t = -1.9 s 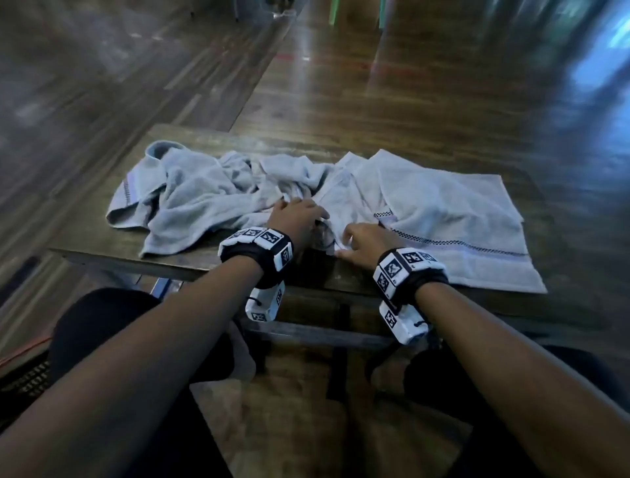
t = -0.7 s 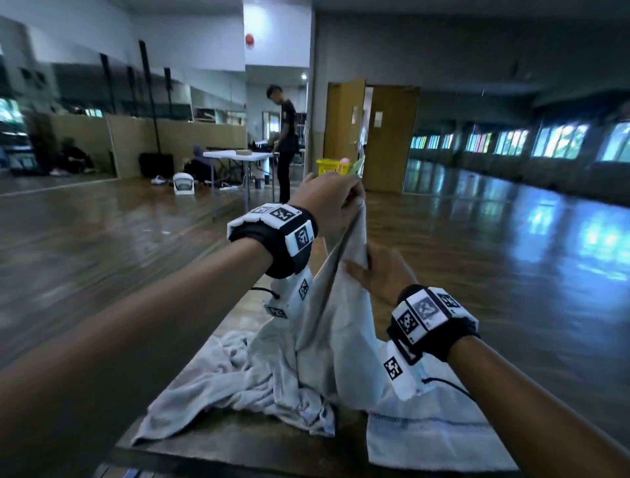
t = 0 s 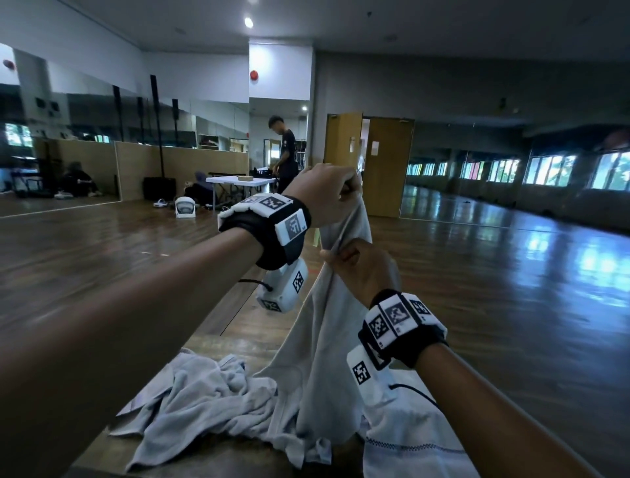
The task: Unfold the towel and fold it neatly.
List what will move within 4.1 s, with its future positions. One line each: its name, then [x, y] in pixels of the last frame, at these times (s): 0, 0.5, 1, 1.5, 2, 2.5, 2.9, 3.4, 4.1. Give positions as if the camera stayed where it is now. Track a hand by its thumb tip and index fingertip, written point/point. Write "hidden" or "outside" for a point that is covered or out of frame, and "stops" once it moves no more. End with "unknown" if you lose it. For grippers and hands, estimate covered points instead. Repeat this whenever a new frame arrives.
white towel with checkered stripe: [320, 345] [333, 338] [276, 388] [253, 446] [279, 426] [300, 425] [306, 415] [323, 414] [339, 414]
left hand: [358, 192]/[358, 195] [321, 178]/[321, 179] [288, 202]/[287, 204] [255, 325]/[259, 325] [236, 310]/[234, 310] [197, 355]/[195, 352] outside [337, 422]/[336, 422] [352, 351]/[346, 350]
right hand: [323, 249]/[337, 259] [379, 245]/[387, 243] [350, 301]/[358, 298] outside [311, 391]/[319, 400] [341, 422]/[347, 424] outside [344, 446]/[357, 448] [378, 380]/[379, 379]

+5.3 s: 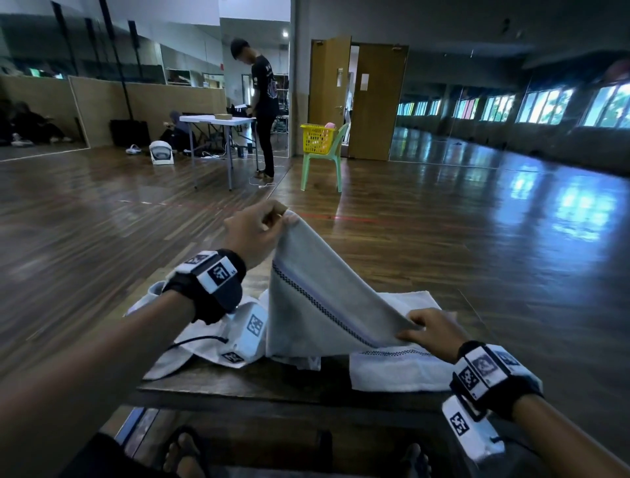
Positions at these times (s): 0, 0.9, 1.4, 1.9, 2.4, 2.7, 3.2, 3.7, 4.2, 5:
white towel with checkered stripe: [317, 310] [334, 173] [331, 229] [331, 108] [309, 241] [305, 363] [303, 382] [301, 382] [301, 381] [303, 368]
left hand: [295, 215]/[289, 223] outside [216, 46]/[203, 49] outside [196, 83]/[186, 102] [224, 284]/[215, 288] [235, 324]/[233, 325] [250, 317]/[249, 317] [250, 316]/[248, 314] [232, 312]/[230, 310]
right hand: [395, 334]/[412, 342] outside [477, 69]/[480, 63] outside [456, 100]/[457, 96] [402, 294]/[403, 297] [376, 339]/[379, 340] [357, 328]/[356, 328] [355, 323]/[356, 325] [390, 329]/[391, 323]

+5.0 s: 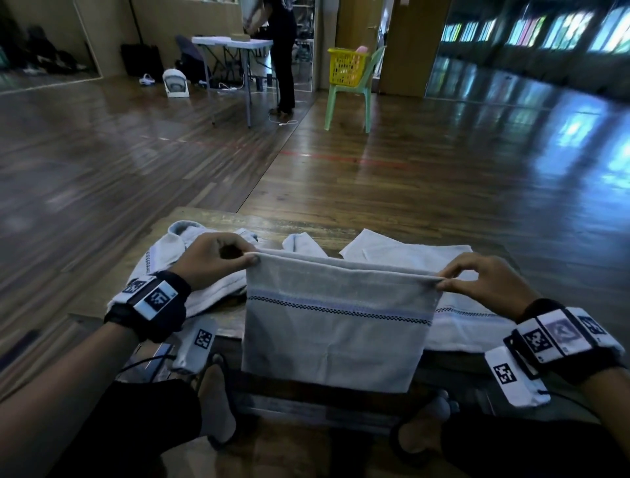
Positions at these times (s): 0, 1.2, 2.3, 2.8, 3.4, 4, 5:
white towel with checkered stripe: [335, 323] [347, 306] [340, 309] [344, 307] [353, 224] [348, 308] [348, 309]
left hand: [256, 258]/[254, 256] [263, 292]/[256, 291] [278, 270]/[278, 267] [283, 266]/[281, 265] [273, 210]/[272, 202] [276, 335]/[269, 329] [293, 331]/[286, 333]
right hand: [437, 289]/[440, 282] [455, 309]/[445, 303] [399, 275]/[399, 276] [411, 276]/[409, 276] [448, 231]/[441, 224] [427, 354]/[423, 350] [412, 361]/[410, 364]

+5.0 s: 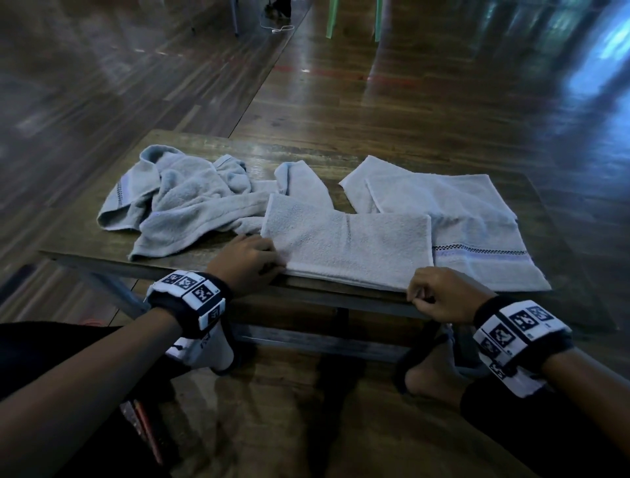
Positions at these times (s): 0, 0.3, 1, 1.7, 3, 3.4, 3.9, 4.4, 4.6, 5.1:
white towel with checkered stripe: [346, 246] [326, 245] [310, 235] [342, 242] [348, 248] [353, 251] [368, 206] [362, 225] [356, 250] [349, 265]
left hand: [285, 270]/[278, 272] [258, 252]/[249, 252] [263, 239]/[252, 235] [350, 286]/[347, 275] [377, 293]/[377, 279] [353, 219]/[353, 202] [386, 177]/[372, 167] [343, 189]/[330, 185] [337, 205]/[324, 206] [320, 224]/[319, 221]
right hand: [414, 300]/[411, 303] [353, 228]/[349, 232] [284, 181]/[286, 179] [388, 215]/[382, 219] [386, 225]/[388, 222] [384, 230]/[394, 223] [403, 210]/[408, 191] [408, 200]/[409, 195] [395, 205]/[399, 210] [380, 235]/[378, 227]

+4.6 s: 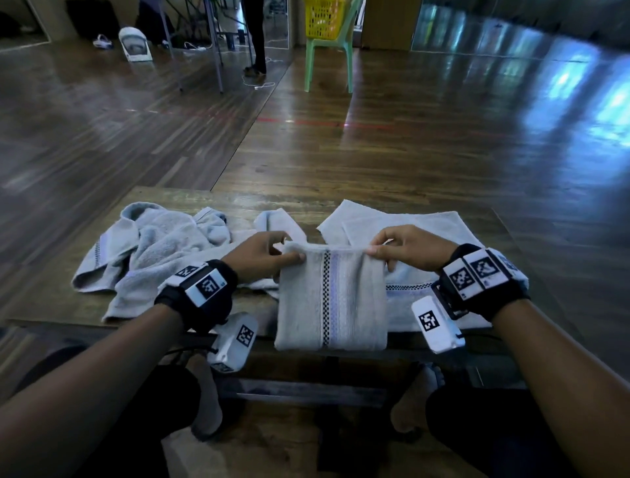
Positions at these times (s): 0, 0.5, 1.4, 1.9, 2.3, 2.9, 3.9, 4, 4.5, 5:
white towel with checkered stripe: [332, 298] [329, 310] [331, 310] [335, 310] [331, 308] [332, 308] [328, 301] [329, 297] [249, 293] outside
left hand: [310, 255]/[298, 256] [298, 272]/[297, 268] [317, 279]/[318, 275] [331, 299]/[325, 271] [287, 278]/[285, 263] [304, 295]/[290, 300] [279, 270]/[280, 271] [271, 261]/[272, 264] [175, 250]/[185, 242] outside
right hand: [366, 251]/[370, 254] [357, 278]/[355, 269] [357, 271]/[351, 269] [343, 295]/[354, 270] [370, 283]/[378, 261] [358, 302]/[376, 310] [383, 277]/[375, 279] [391, 268]/[381, 267] [326, 239]/[319, 243] outside

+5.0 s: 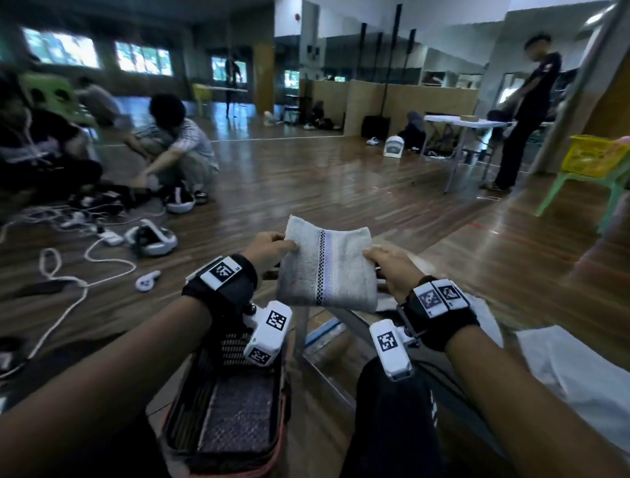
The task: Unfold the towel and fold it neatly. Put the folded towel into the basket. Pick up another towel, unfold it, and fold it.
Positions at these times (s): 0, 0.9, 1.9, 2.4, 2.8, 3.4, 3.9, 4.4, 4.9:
white towel with checkered stripe: [328, 266] [234, 367] [244, 388] [243, 383] [257, 386] stops
second white striped towel: [472, 310] [472, 310] [472, 310] [472, 310] [472, 310] [472, 310] [472, 310] [414, 300] [409, 293]
left hand: [299, 244]/[299, 243] [213, 357]/[214, 359] [235, 384]/[235, 371] [231, 387]/[230, 381] [236, 300]/[231, 304] [349, 257]/[341, 258] [396, 280]/[388, 281] [371, 314]/[373, 304] [377, 286]/[380, 286]
right hand: [362, 251]/[357, 256] [261, 355]/[261, 364] [251, 391]/[259, 376] [249, 387]/[256, 385] [261, 312]/[270, 318] [379, 273]/[393, 283] [429, 300]/[434, 308] [407, 313]/[403, 295] [422, 292]/[422, 294]

